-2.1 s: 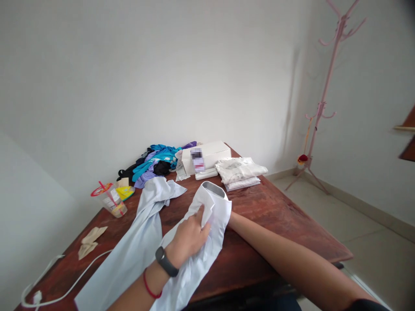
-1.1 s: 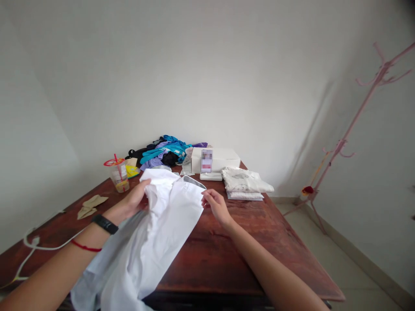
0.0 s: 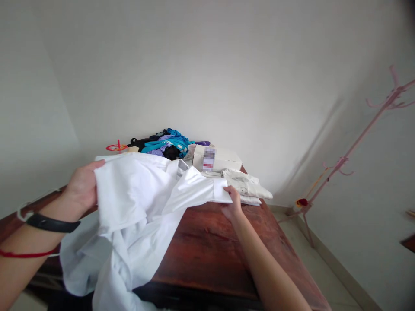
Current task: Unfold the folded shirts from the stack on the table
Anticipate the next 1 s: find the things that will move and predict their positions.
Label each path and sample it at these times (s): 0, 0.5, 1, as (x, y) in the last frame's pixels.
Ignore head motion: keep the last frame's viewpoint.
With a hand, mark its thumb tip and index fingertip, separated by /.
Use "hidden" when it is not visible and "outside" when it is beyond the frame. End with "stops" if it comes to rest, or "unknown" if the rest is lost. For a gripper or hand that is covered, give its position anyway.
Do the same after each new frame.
plain white collared shirt: hidden (124, 222) (135, 223)

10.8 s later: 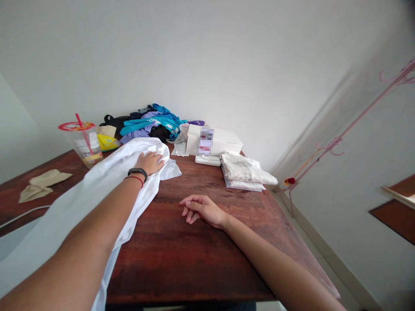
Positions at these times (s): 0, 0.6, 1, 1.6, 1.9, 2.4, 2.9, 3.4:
right hand: (186, 203)/(181, 206) (186, 204)/(181, 206) (185, 204)/(181, 206) (186, 205)/(182, 206) (185, 204)/(181, 206) (191, 194)/(185, 212) (202, 196)/(195, 200) (195, 201)/(192, 215)

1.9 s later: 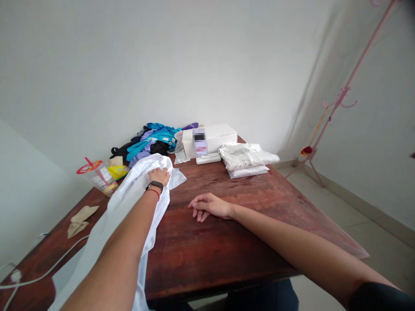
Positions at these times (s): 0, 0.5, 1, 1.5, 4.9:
cream shirt with gray cartoon print: (246, 156) (246, 156) (246, 156) (246, 156) (215, 247)
left hand: (169, 174)/(165, 170) (168, 172)/(164, 169) (168, 172)/(164, 169) (168, 172)/(165, 170) (203, 210)/(211, 207)
right hand: (191, 206)/(190, 209) (193, 196)/(193, 213) (206, 194)/(201, 200) (201, 200)/(201, 213) unknown

